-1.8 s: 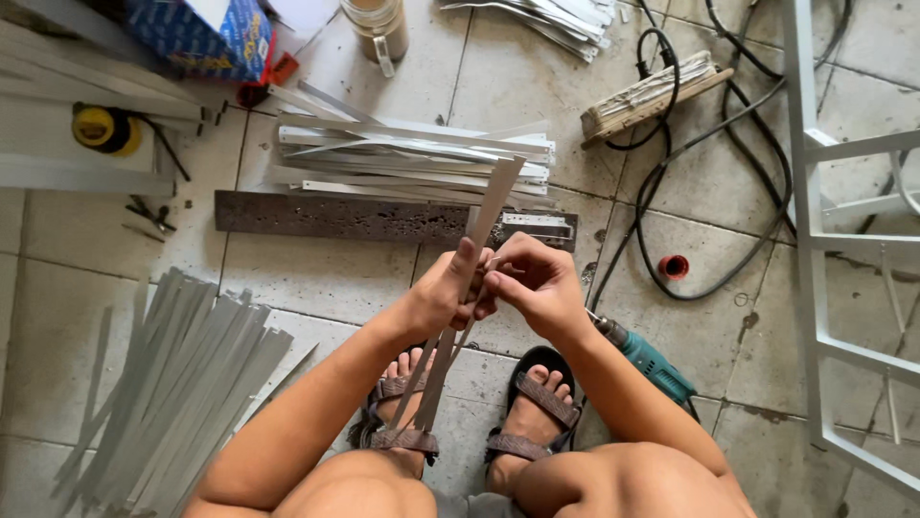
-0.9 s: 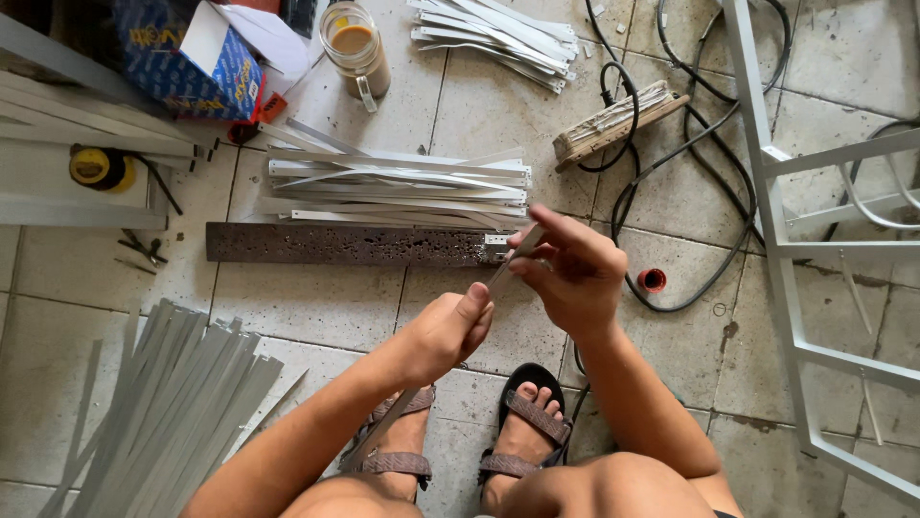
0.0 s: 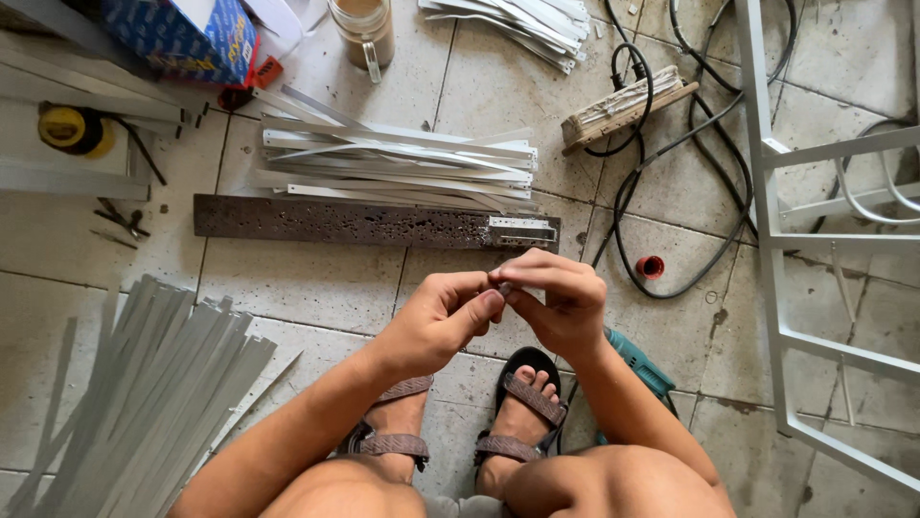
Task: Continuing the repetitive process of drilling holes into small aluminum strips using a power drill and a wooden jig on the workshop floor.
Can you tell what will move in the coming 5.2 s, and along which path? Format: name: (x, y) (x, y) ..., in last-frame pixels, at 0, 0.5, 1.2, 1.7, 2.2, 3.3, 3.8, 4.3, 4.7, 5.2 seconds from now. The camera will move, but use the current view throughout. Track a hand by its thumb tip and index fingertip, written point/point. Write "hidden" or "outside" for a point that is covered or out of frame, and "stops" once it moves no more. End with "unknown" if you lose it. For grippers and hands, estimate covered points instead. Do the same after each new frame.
small stack of aluminum strips: (492, 292) (496, 298) (448, 267) (389, 273) (393, 243) (402, 230) stops
teal corded power drill: (641, 366) (641, 366) (641, 366) (641, 366) (641, 366) (630, 379) (675, 357) (645, 298) (642, 289) (625, 247)
left hand: (500, 289)/(498, 320) (504, 299)/(500, 331) (328, 279)/(322, 279) (472, 281)/(475, 248) (465, 243)/(461, 242) (469, 232)/(463, 234) (465, 237)/(460, 237) stops
right hand: (500, 291)/(501, 277) (499, 303)/(506, 303) (627, 255)/(630, 256) (544, 266)/(547, 264) (552, 251)/(554, 249) (637, 400)/(666, 395) (667, 392)/(689, 379) (663, 352)/(696, 291) (661, 340)/(689, 280) (654, 303)/(640, 223)

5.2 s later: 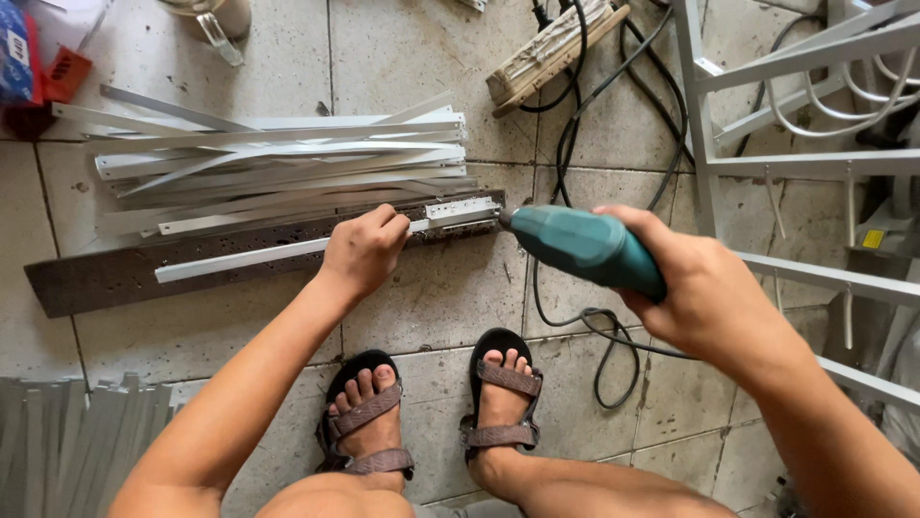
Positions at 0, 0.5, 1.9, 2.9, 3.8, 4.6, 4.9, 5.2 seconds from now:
small stack of aluminum strips: (328, 243) (327, 240) (331, 244) (331, 242) (328, 240) (365, 317) (354, 300) (264, 276)
teal corded power drill: (589, 249) (569, 257) (573, 255) (571, 249) (578, 259) (594, 325) (601, 333) (609, 342)
left hand: (402, 224)/(390, 237) (405, 221)/(397, 235) (386, 232)/(398, 237) (383, 234)/(395, 238) (386, 233)/(397, 236) (391, 304)/(403, 310) (344, 265)/(367, 286) (198, 259)/(228, 263)
right hand: (624, 297)/(599, 211) (628, 317)/(591, 236) (641, 314)/(600, 230) (634, 308)/(599, 230) (637, 314)/(603, 230) (604, 354)/(590, 350) (607, 359)/(619, 360) (533, 328)/(532, 312)

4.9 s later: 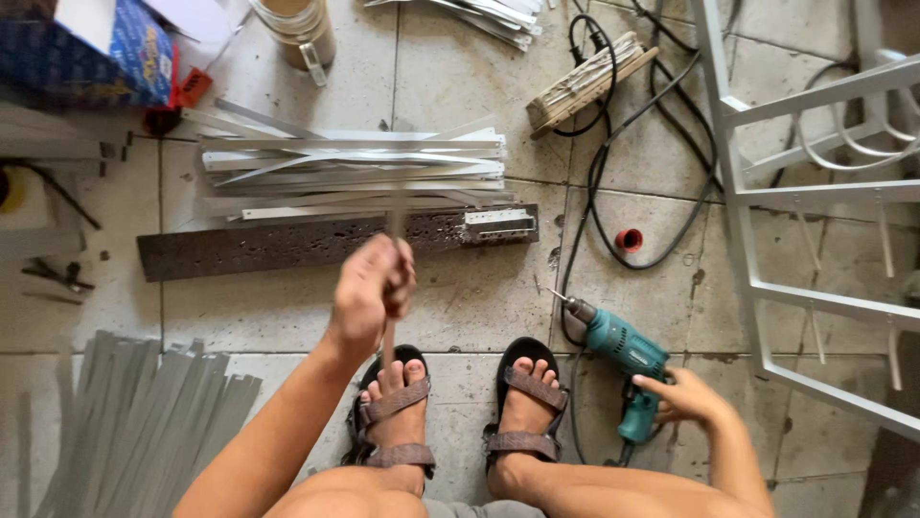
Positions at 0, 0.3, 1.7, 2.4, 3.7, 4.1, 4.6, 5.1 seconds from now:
small stack of aluminum strips: (394, 273) (321, 246) (439, 387) (433, 401) (369, 318) (378, 285) (394, 242) (380, 237)
left hand: (388, 242)/(407, 262) (272, 226)/(295, 230) (479, 329)/(488, 333) (481, 347)/(487, 358) (442, 328)/(445, 291) (451, 289)/(451, 283) (452, 240)/(451, 243) (443, 231)/(438, 234)
right hand: (633, 377)/(646, 382) (556, 326)/(556, 313) (496, 314)/(495, 299) (487, 340)/(488, 336) (523, 298)/(521, 285) (533, 287)/(531, 273) (603, 286)/(603, 266) (648, 368)/(663, 363)

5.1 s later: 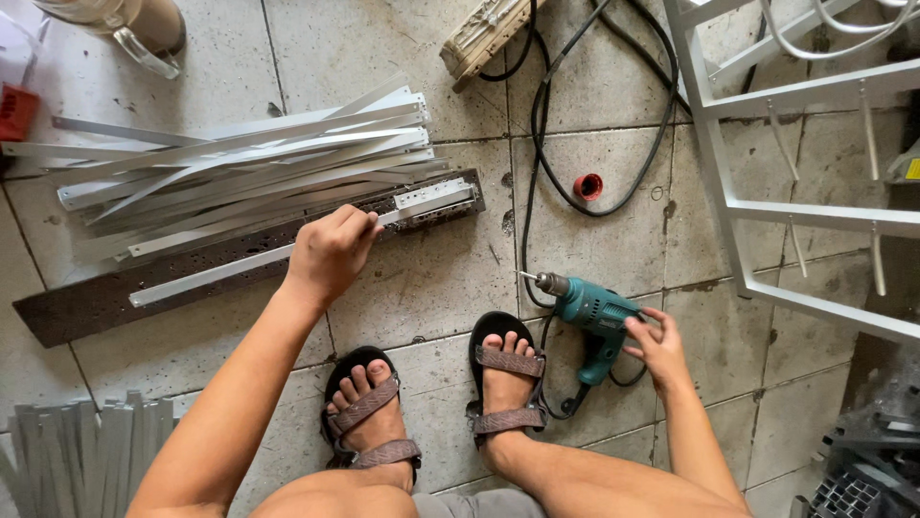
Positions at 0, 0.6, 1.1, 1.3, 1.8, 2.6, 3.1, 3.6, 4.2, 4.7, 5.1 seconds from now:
small stack of aluminum strips: (302, 248) (306, 245) (328, 239) (327, 242) (324, 242) (308, 249) stops
teal corded power drill: (597, 314) (600, 313) (708, 287) (689, 269) (678, 260) (642, 309) (642, 303) (642, 297) (636, 295) (635, 289) (625, 279)
right hand: (625, 321)/(642, 311) (592, 339)/(598, 331) (701, 331)/(750, 309) (685, 317)/(732, 300) (678, 304)/(722, 284) (654, 355)/(698, 295) (654, 350)/(692, 309) (654, 344)/(694, 298) (648, 340)/(687, 290) (648, 335)/(686, 297) (641, 325)/(678, 279)

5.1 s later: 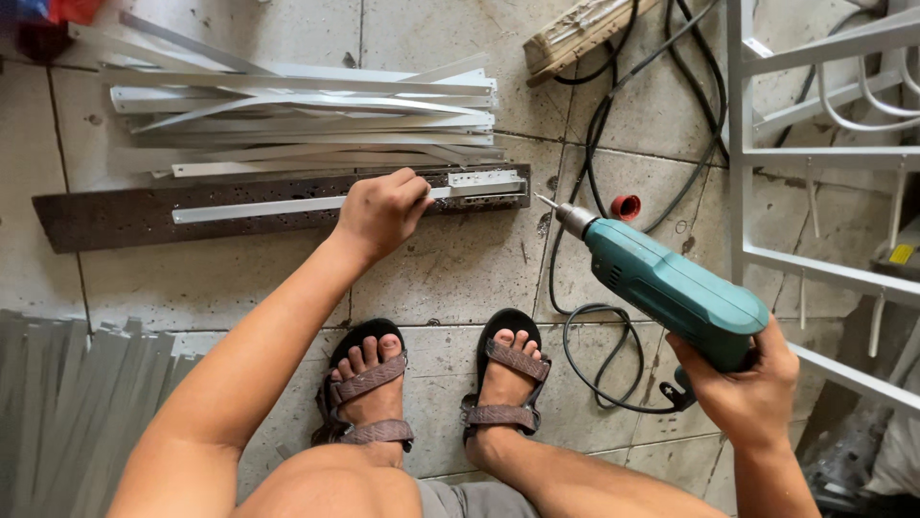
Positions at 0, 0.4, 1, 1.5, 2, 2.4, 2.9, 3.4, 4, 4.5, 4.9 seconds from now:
teal corded power drill: (674, 291) (685, 278) (661, 266) (645, 259) (640, 257) (633, 198) (613, 210) stops
right hand: (677, 339)/(721, 301) (686, 331)/(730, 297) (669, 315)/(713, 270) (659, 308)/(700, 248) (657, 306)/(694, 244) (667, 255)/(659, 158) (651, 263)/(637, 178) (652, 258)/(638, 179) (655, 256)/(636, 177) (661, 262)/(638, 177) (663, 262)/(635, 177)

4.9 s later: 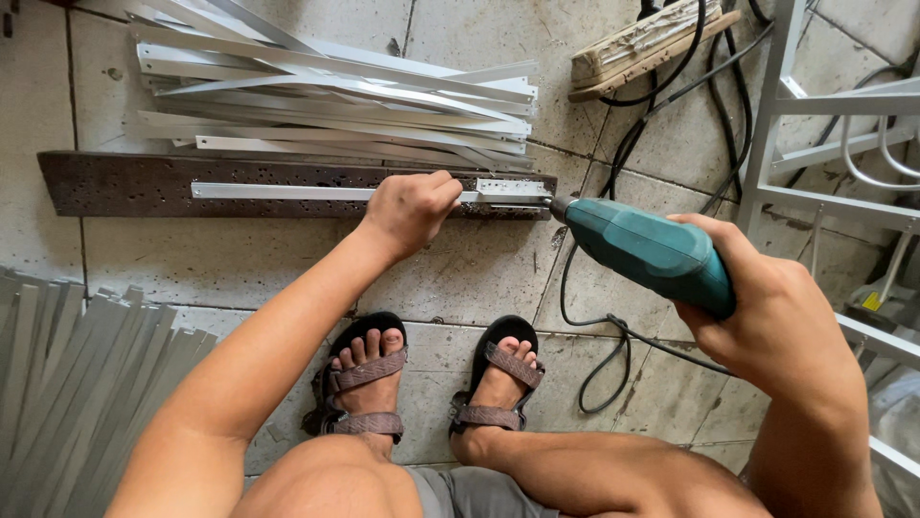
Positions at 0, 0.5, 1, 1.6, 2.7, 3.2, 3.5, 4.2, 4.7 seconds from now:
small stack of aluminum strips: (371, 194) (372, 194) (371, 195) (372, 192) (372, 194) (363, 203) (279, 243) (350, 77) (404, 115)
teal corded power drill: (648, 252) (655, 257) (656, 259) (660, 256) (666, 279) (707, 302) (672, 332) (573, 310) (574, 312)
left hand: (453, 194)/(439, 205) (453, 194)/(439, 205) (452, 194)/(439, 204) (452, 194)/(438, 205) (438, 194)/(439, 205) (436, 199)/(429, 209) (372, 231)/(362, 232) (393, 100)/(389, 104) (447, 232)/(453, 229)
right hand: (688, 308)/(676, 223) (694, 309)/(685, 228) (695, 311)/(688, 231) (696, 312)/(690, 234) (705, 348)/(696, 258) (724, 366)/(760, 285) (664, 373)/(684, 346) (584, 341)/(575, 332) (588, 342)/(577, 332)

